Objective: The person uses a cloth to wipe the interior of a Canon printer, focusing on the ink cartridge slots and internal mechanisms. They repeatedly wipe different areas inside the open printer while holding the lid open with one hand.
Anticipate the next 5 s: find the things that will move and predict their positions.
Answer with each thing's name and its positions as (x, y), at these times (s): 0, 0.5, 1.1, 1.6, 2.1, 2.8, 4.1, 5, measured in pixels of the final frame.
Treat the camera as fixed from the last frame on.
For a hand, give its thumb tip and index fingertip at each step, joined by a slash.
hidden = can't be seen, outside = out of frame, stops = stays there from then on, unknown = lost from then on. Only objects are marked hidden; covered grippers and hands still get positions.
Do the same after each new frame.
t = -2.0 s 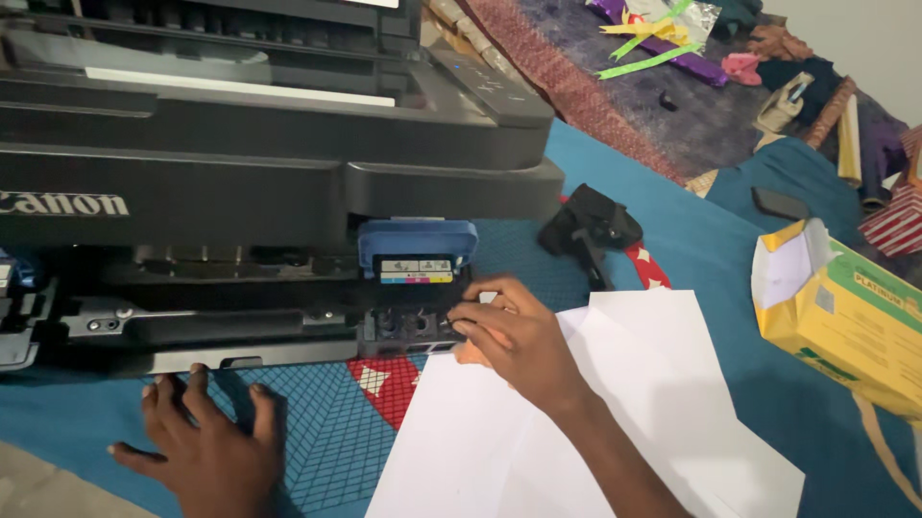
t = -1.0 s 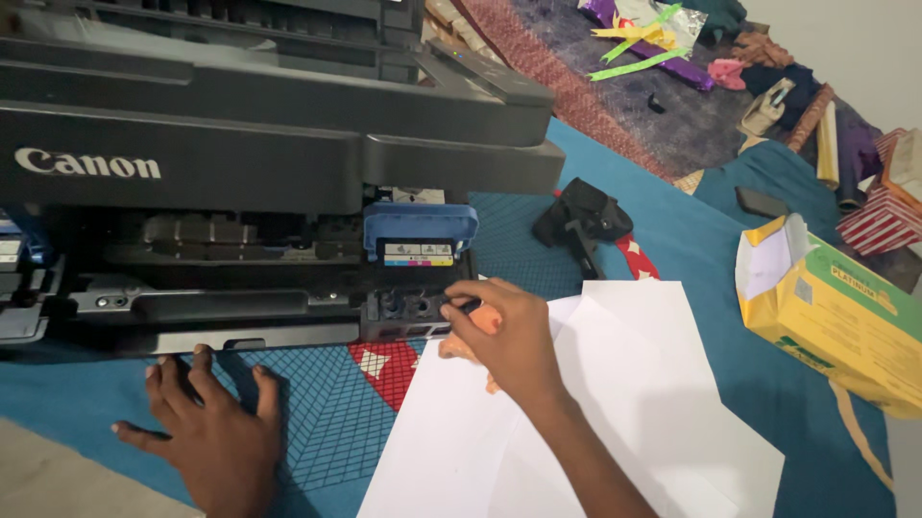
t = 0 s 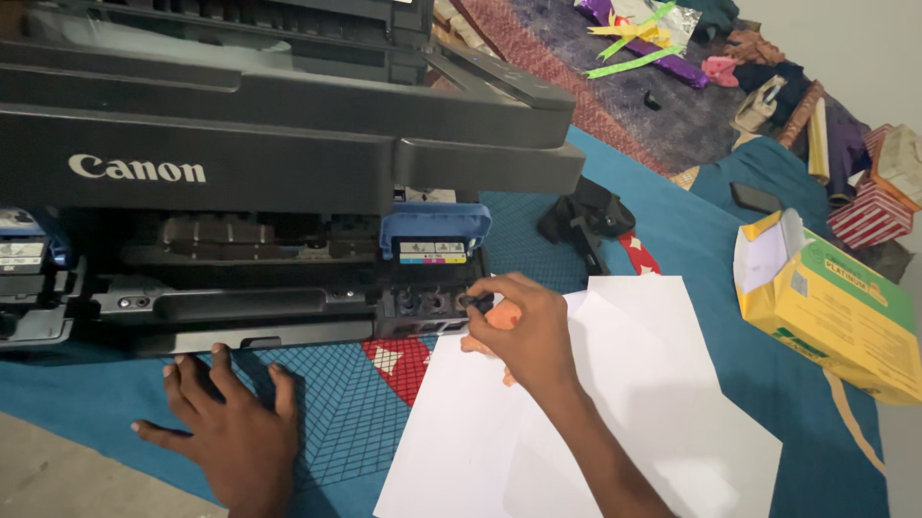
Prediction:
orange cloth: (498, 319) (494, 322) (490, 318) (496, 315) (477, 338) stops
right hand: (470, 311)/(467, 292) (466, 312)/(469, 292) (462, 307)/(461, 292) (470, 309)/(466, 296) (466, 303)/(469, 290) (476, 289)/(485, 282) (467, 298)/(492, 283) (463, 293)/(491, 276)

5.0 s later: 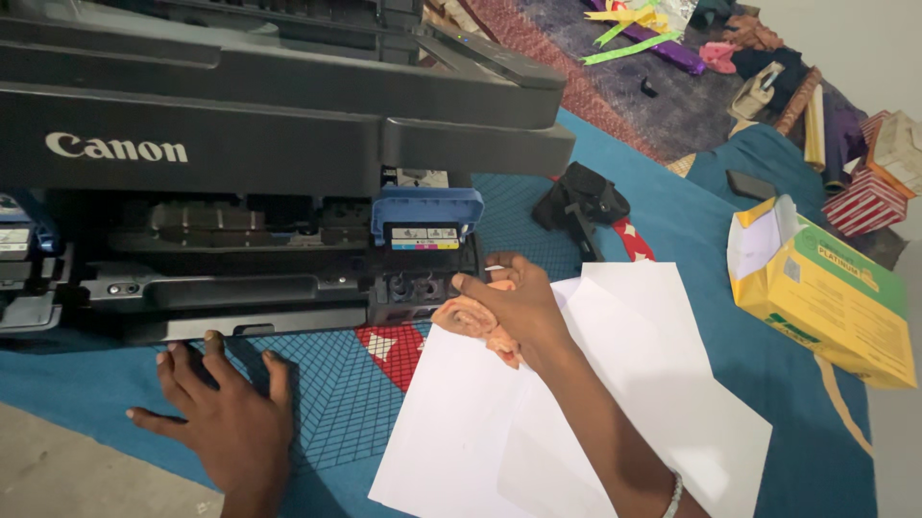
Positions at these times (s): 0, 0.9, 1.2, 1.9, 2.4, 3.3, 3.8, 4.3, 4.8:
orange cloth: (475, 319) (560, 274) (548, 251) (552, 244) (547, 245) (555, 261) (556, 266) (557, 276) (535, 275)
right hand: (456, 277)/(485, 261) (469, 297)/(459, 277) (475, 285)/(471, 286) (470, 286)/(468, 284) (469, 287)/(468, 285) (464, 287)/(467, 288) (462, 292)/(464, 285) (453, 290)/(454, 278) (431, 292)/(426, 273)

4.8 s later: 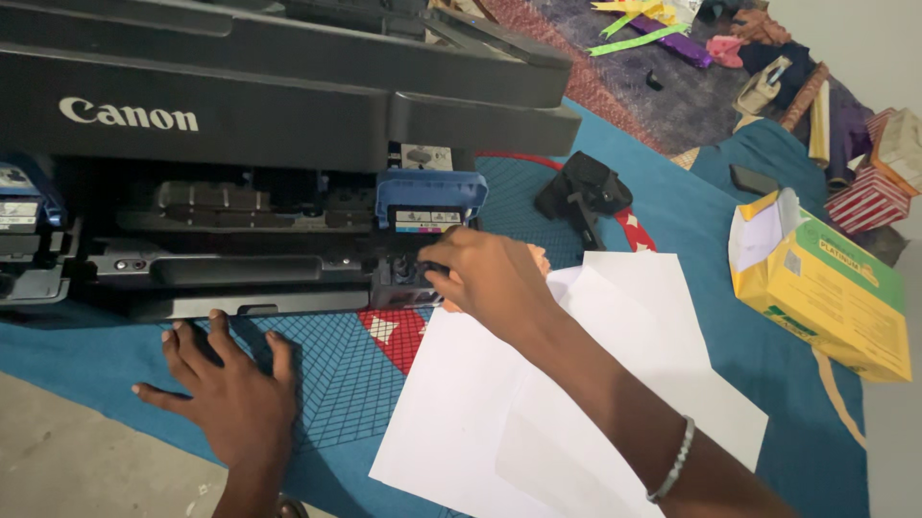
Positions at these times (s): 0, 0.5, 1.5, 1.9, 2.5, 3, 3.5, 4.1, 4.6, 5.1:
orange cloth: (536, 260) (544, 251) (536, 256) (528, 243) (528, 241) (521, 236) (528, 240) (468, 277) (466, 277) (504, 257)
right hand: (432, 275)/(427, 257) (440, 268)/(435, 259) (437, 270)/(428, 258) (440, 271)/(432, 270) (447, 271)/(439, 265) (439, 271)/(434, 268) (438, 269)/(437, 266) (443, 263)/(442, 252) (445, 258)/(444, 247) (398, 273)/(388, 258)

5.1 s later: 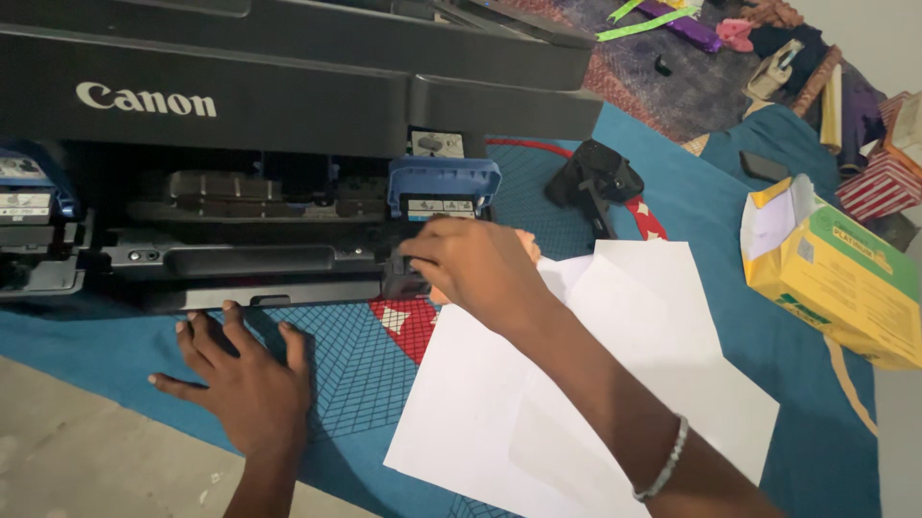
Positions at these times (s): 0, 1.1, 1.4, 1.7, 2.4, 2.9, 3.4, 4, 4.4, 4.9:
orange cloth: (526, 248) (519, 227) (508, 216) (511, 219) (515, 221) (518, 224) (529, 250) (527, 261) (525, 270) (520, 275)
right hand: (418, 264)/(408, 249) (423, 263)/(413, 251) (438, 262)/(426, 255) (439, 268)/(430, 265) (432, 266)/(427, 263) (433, 267)/(433, 266) (422, 269)/(416, 256) (426, 259)/(427, 257) (425, 268)/(423, 262) (419, 269)/(420, 260)

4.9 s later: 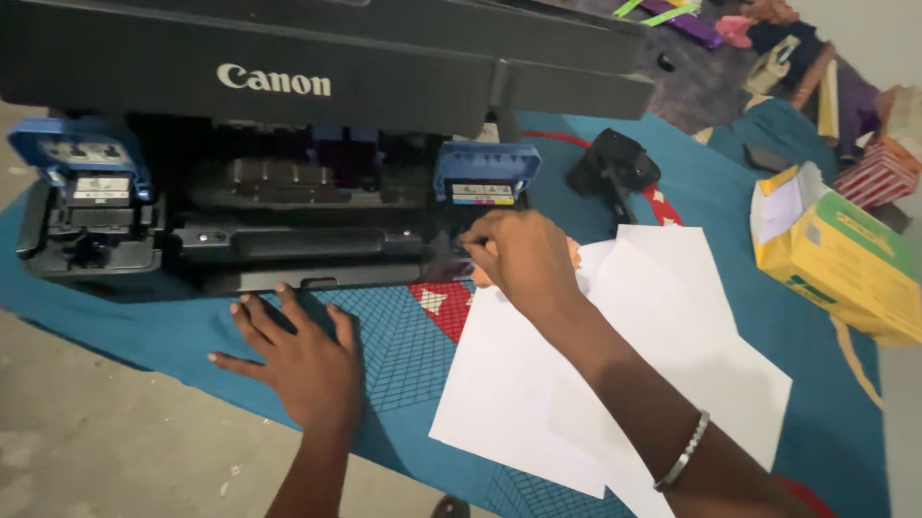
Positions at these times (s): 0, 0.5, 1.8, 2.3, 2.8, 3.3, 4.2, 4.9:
orange cloth: (568, 255) (576, 254) (514, 218) (539, 253) (447, 244) (287, 341) outside hidden
left hand: (328, 311)/(278, 295) (326, 310)/(275, 299) (325, 317)/(272, 299) (322, 319)/(269, 302) (325, 327)/(275, 301) (174, 341)/(199, 343) outside/(48, 352) outside
right hand: (470, 250)/(469, 241) (609, 215)/(573, 214) (528, 233)/(510, 215) (471, 254)/(443, 234) (467, 265)/(443, 240) (263, 374)/(253, 355) outside unknown

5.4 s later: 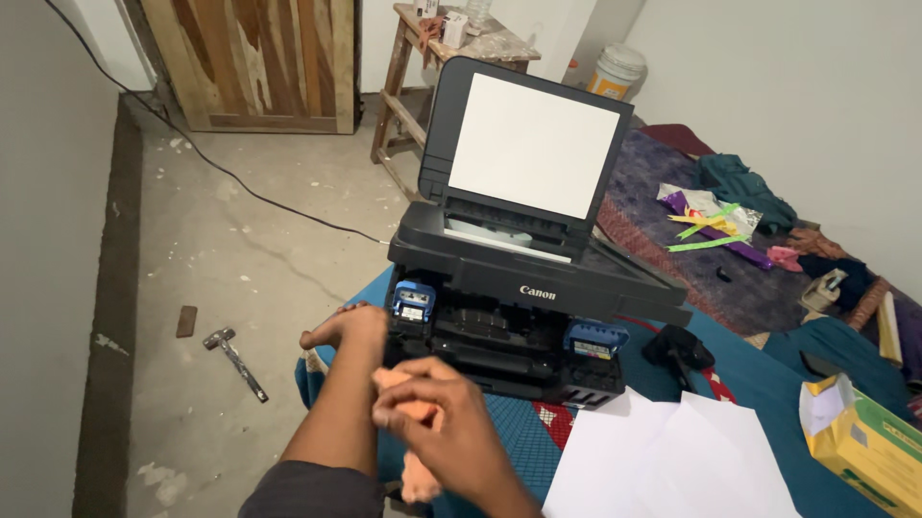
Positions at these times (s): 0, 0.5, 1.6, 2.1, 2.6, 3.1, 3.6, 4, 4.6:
orange cloth: (411, 420) (423, 348) (431, 333) (414, 312) (419, 308) (417, 313) (415, 303) (414, 315) (414, 315)
left hand: (302, 340)/(341, 320) (311, 338)/(339, 335) (391, 323)/(385, 310) (413, 355)/(376, 302) (421, 358)/(381, 312) (418, 359)/(385, 307) stops
right hand: (379, 419)/(381, 404) (411, 338)/(416, 303) (425, 329)/(419, 312) (406, 333)/(398, 320) (413, 323)/(403, 311) (414, 334)/(406, 317) (403, 322)/(396, 311) (420, 334)/(409, 323) (422, 330)/(409, 323)

